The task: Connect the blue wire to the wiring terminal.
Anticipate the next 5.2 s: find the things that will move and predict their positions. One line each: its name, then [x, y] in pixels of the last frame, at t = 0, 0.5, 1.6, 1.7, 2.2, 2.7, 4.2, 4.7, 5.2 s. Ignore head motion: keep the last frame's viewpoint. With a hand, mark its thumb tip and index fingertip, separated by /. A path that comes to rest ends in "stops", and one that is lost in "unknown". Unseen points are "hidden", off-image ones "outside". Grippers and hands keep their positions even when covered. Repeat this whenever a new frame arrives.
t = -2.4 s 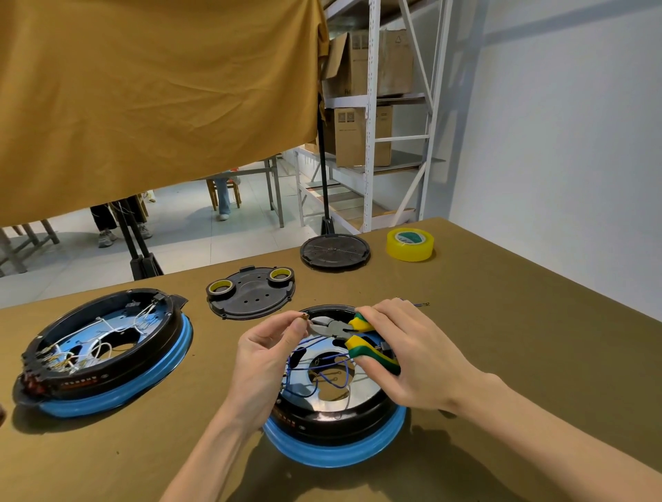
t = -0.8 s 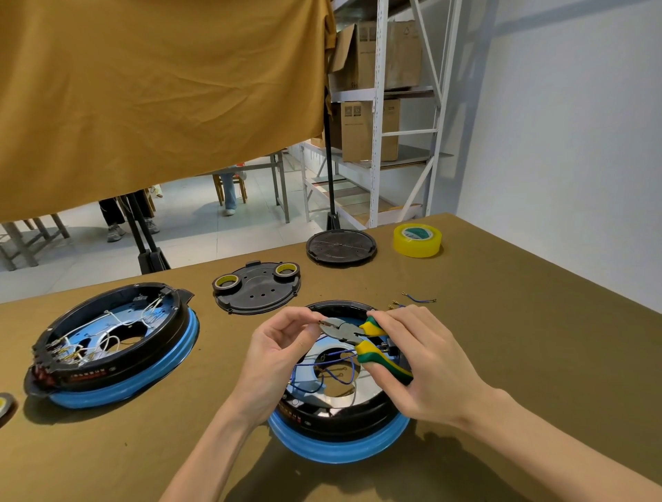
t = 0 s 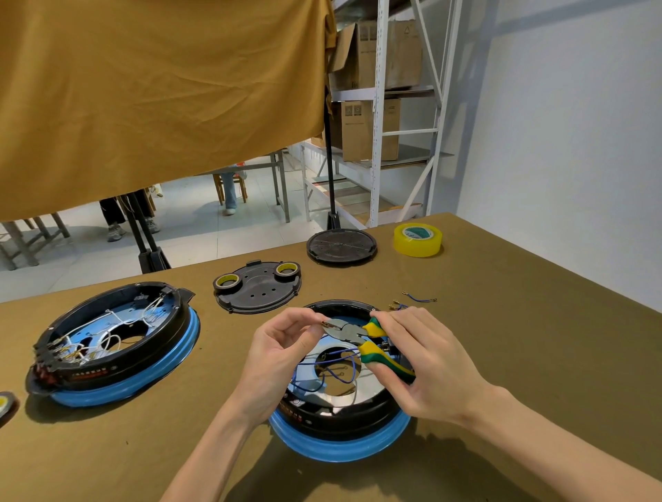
yellow and green pliers: [370, 343] [372, 336] [453, 340] stops
blue wire with brass connector: [299, 367] [297, 367] [306, 348] [297, 356] [295, 370] [312, 386] [314, 380] [313, 381] hidden
left hand: [320, 326]/[324, 319] [320, 319]/[321, 315] [311, 315]/[313, 313] [303, 323]/[305, 318] [265, 361]/[267, 340] [266, 367]/[266, 340] [266, 376]/[268, 369] [264, 379]/[266, 367] [261, 380]/[263, 365]
right hand: [368, 358]/[373, 313] [370, 356]/[374, 309] [318, 328]/[312, 311] [305, 329]/[298, 317] [294, 361]/[295, 375] [301, 387]/[305, 391] [295, 379]/[300, 387] [291, 375]/[296, 385] [287, 371]/[286, 374]

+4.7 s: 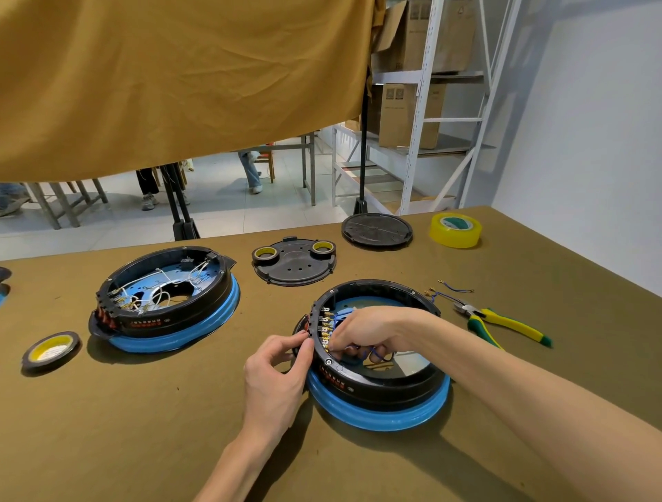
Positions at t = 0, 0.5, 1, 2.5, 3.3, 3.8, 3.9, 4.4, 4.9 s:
short blue wire with brass terminals: [446, 296] [446, 296] [446, 296] [446, 296] [446, 296] [439, 294] [437, 294] [449, 253] [402, 261]
blue wire with brass connector: [352, 354] hidden hidden [353, 352] [335, 355] stops
left hand: [308, 345]/[309, 335] [305, 346]/[307, 332] [305, 348]/[310, 336] [311, 346]/[314, 336] [313, 323]/[309, 293] [310, 324]/[306, 295] [309, 324]/[305, 295] [312, 325]/[306, 295] [304, 314]/[306, 294]
right hand: [332, 346]/[337, 355] [329, 341]/[327, 344] [328, 342]/[325, 343] [333, 343]/[335, 342] [454, 306]/[446, 301] [439, 292]/[439, 288] [437, 286]/[437, 287] [453, 240]/[449, 240] [403, 251]/[397, 254]

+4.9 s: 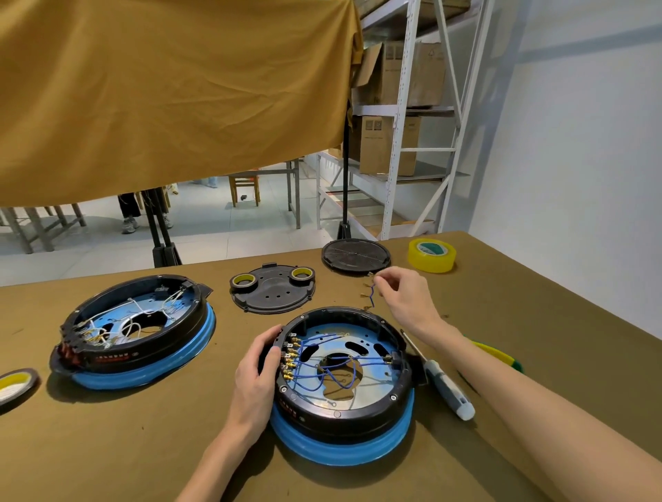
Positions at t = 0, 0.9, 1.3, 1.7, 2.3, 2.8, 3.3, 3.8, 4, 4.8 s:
short blue wire with brass terminals: [371, 291] [301, 306] [293, 308] [330, 315] [335, 327] [334, 332] [337, 334] [317, 326] [329, 329] [307, 345]
left hand: [278, 345]/[280, 324] [288, 324]/[292, 329] [300, 323]/[281, 290] [305, 322]/[299, 292] [312, 332]/[313, 303] [314, 330]/[306, 294] [308, 325]/[298, 293] [314, 334]/[310, 300] [304, 331]/[297, 299] [274, 336]/[280, 325]
right hand: [377, 278]/[371, 282] [312, 295]/[307, 301] [299, 295]/[295, 302] [308, 300]/[308, 307] [311, 311]/[308, 318] [313, 313]/[307, 320] [319, 307]/[313, 314] [319, 314]/[310, 319] [323, 321]/[312, 318] [304, 335]/[308, 343]

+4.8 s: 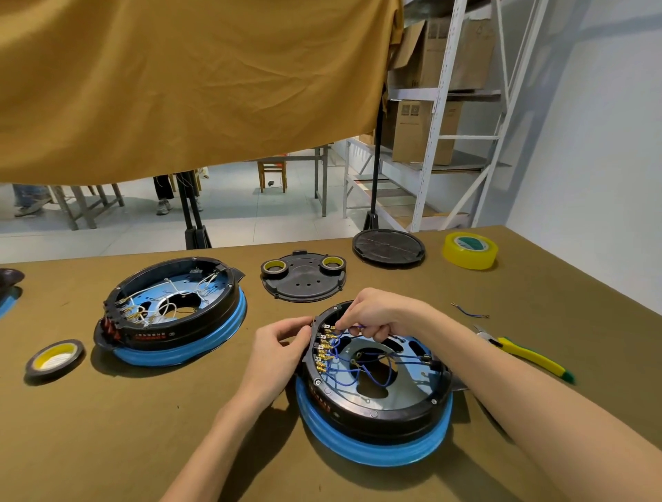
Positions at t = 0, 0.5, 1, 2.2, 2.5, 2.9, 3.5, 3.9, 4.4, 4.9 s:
round black and blue cooker base with blue wiring: [374, 381] [375, 380] [375, 380] [404, 402] stops
short blue wire with brass terminals: [344, 340] [344, 341] [343, 341] [364, 357] [362, 361] [363, 360] [365, 362] [364, 366] [367, 350] [369, 349]
left hand: [307, 326]/[313, 315] [308, 327]/[311, 316] [307, 327]/[311, 316] [330, 346]/[337, 335] stops
right hand: [337, 327]/[341, 336] [336, 327]/[338, 336] [332, 325]/[336, 335] [352, 342]/[356, 352] [353, 341]/[355, 345] [356, 339]/[357, 342] [356, 338]/[356, 331] [352, 352]/[351, 351] [347, 353]/[353, 358] [347, 353]/[349, 358]

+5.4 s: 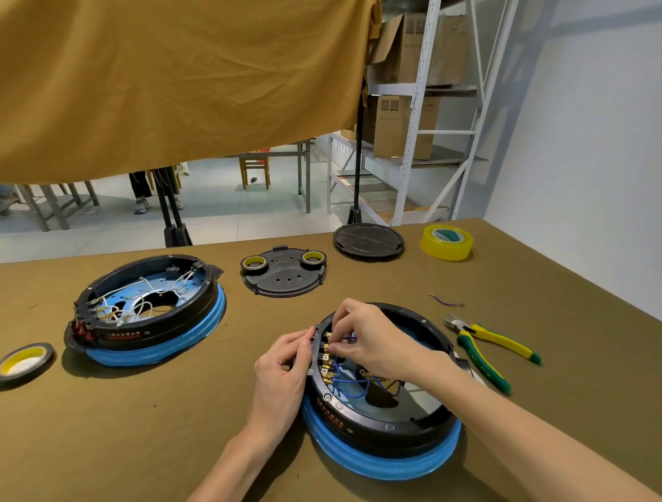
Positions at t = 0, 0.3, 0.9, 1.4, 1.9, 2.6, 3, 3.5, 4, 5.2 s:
short blue wire with brass terminals: [344, 342] [345, 341] [346, 371] [346, 371] hidden hidden hidden hidden hidden hidden
left hand: [304, 340]/[315, 327] [304, 339]/[316, 326] [304, 339]/[313, 326] [304, 343]/[312, 331] [304, 350]/[313, 343] [307, 358]/[309, 342] [309, 358]/[312, 348] [308, 360]/[312, 349] [310, 358]/[311, 341] [311, 366]/[312, 352]
right hand: [326, 344]/[328, 348] [325, 343]/[326, 342] [333, 359]/[331, 358] [336, 357]/[333, 357] [330, 357]/[332, 360] [326, 351]/[332, 358] [334, 357]/[333, 359] [333, 353]/[333, 362] [329, 354]/[325, 346] [329, 353]/[333, 361]

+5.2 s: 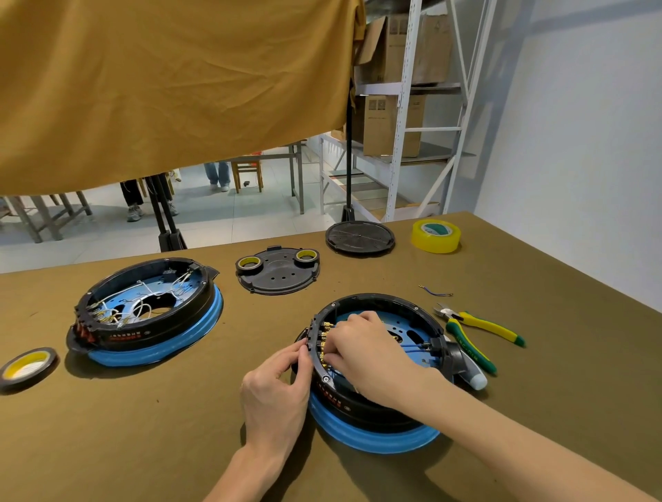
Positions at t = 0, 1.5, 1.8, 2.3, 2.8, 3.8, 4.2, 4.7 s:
left hand: [305, 356]/[306, 342] [342, 344]/[307, 305] [340, 334]/[302, 301] [355, 320]/[309, 295] [338, 328]/[312, 307] [339, 324]/[333, 314] [338, 321]/[335, 323] [337, 321]/[337, 315]
right hand: [322, 343]/[327, 351] [362, 329]/[359, 312] [361, 331]/[358, 314] [362, 331]/[359, 314] [362, 330]/[360, 312] [345, 318]/[345, 313] [353, 318]/[351, 319] [364, 336]/[365, 327]

